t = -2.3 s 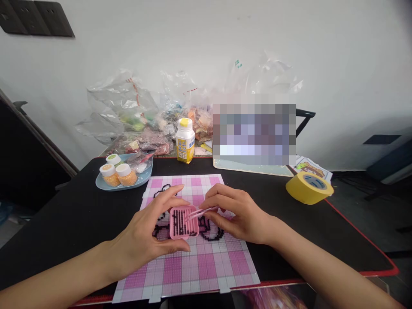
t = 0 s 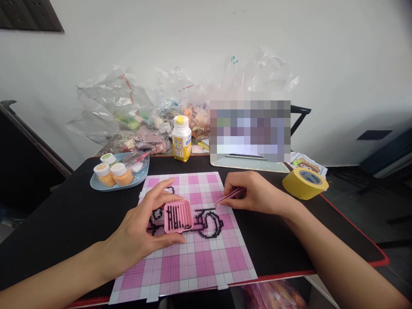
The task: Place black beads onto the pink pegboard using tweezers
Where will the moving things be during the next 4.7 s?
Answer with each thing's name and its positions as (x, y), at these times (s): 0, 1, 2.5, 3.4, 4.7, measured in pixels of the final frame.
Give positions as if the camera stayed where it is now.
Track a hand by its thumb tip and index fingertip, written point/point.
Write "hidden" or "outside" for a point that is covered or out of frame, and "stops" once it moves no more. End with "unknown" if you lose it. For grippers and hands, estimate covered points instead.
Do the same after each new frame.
pink tweezers: (229, 195) (209, 207) (204, 214) (228, 190) (230, 196)
right hand: (220, 202)/(229, 201) (213, 208)/(207, 210) (209, 214)/(203, 218) (221, 194)/(229, 195) (221, 203)/(231, 201)

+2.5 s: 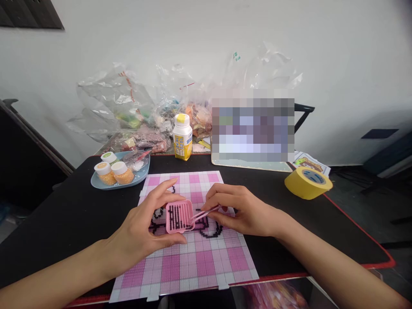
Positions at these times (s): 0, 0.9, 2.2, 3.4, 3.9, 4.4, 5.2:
pink tweezers: (205, 213) (229, 190) (231, 195) (213, 203) (204, 213) (205, 212) (233, 192)
right hand: (210, 213)/(203, 218) (222, 193)/(230, 194) (222, 202)/(232, 200) (214, 206)/(211, 209) (209, 214)/(201, 216) (209, 214)/(202, 216) (224, 197)/(234, 197)

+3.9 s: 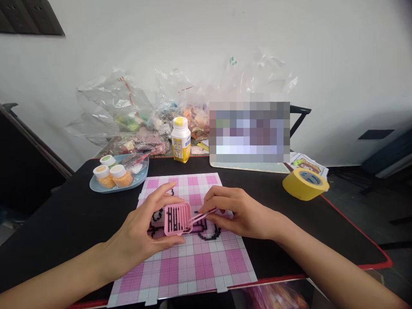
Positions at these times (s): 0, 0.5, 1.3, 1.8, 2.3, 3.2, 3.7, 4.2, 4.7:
pink tweezers: (203, 215) (204, 215) (231, 194) (232, 196) (232, 196) (214, 203) (200, 215) (196, 217) (219, 196)
right hand: (207, 216)/(199, 219) (208, 217)/(201, 218) (223, 199)/(233, 199) (223, 203)/(233, 201) (223, 204)/(232, 202) (215, 205)/(214, 207) (206, 216)/(196, 219) (206, 215)/(197, 217) (219, 198)/(220, 200)

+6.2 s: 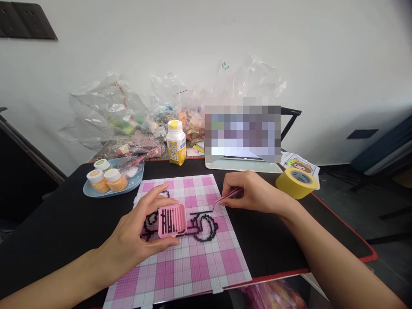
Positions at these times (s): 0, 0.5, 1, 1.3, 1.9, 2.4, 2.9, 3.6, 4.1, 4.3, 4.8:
pink tweezers: (227, 196) (227, 196) (208, 202) (197, 217) (194, 219) (209, 199) (226, 192) (226, 196) (228, 195) (219, 192) (198, 212)
right hand: (218, 203)/(228, 201) (218, 203)/(227, 202) (211, 205)/(206, 207) (203, 219)/(194, 222) (202, 219)/(193, 222) (213, 199)/(211, 202) (219, 195)/(229, 195) (219, 202)/(229, 201) (218, 201)/(227, 201) (216, 195)/(217, 198) (205, 212)/(195, 216)

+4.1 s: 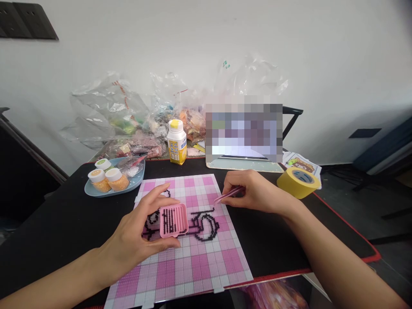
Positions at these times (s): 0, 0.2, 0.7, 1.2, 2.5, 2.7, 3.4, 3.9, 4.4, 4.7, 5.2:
pink tweezers: (229, 194) (220, 191) (199, 211) (194, 216) (226, 193) (227, 193) (226, 195) (226, 194) (225, 195) (225, 192) (204, 206)
right hand: (219, 201)/(228, 200) (217, 195)/(218, 197) (206, 212)/(196, 215) (202, 216)/(191, 218) (218, 197)/(228, 197) (219, 198)/(229, 197) (217, 202)/(226, 201) (217, 203)/(225, 201) (216, 202)/(223, 200) (216, 196)/(224, 198) (208, 207)/(202, 210)

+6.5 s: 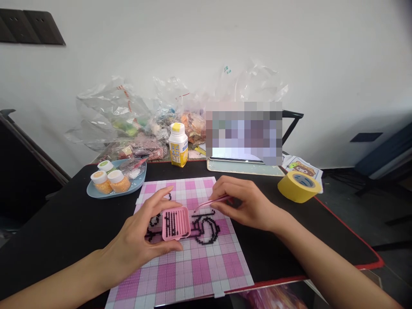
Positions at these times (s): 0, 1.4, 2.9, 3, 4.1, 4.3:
pink tweezers: (211, 202) (226, 199) (194, 221) (196, 219) (225, 198) (225, 199)
right hand: (212, 204)/(213, 206) (217, 205)/(224, 204) (204, 221)/(193, 224) (205, 219)/(196, 222) (216, 204)/(226, 203) (216, 204)/(225, 203)

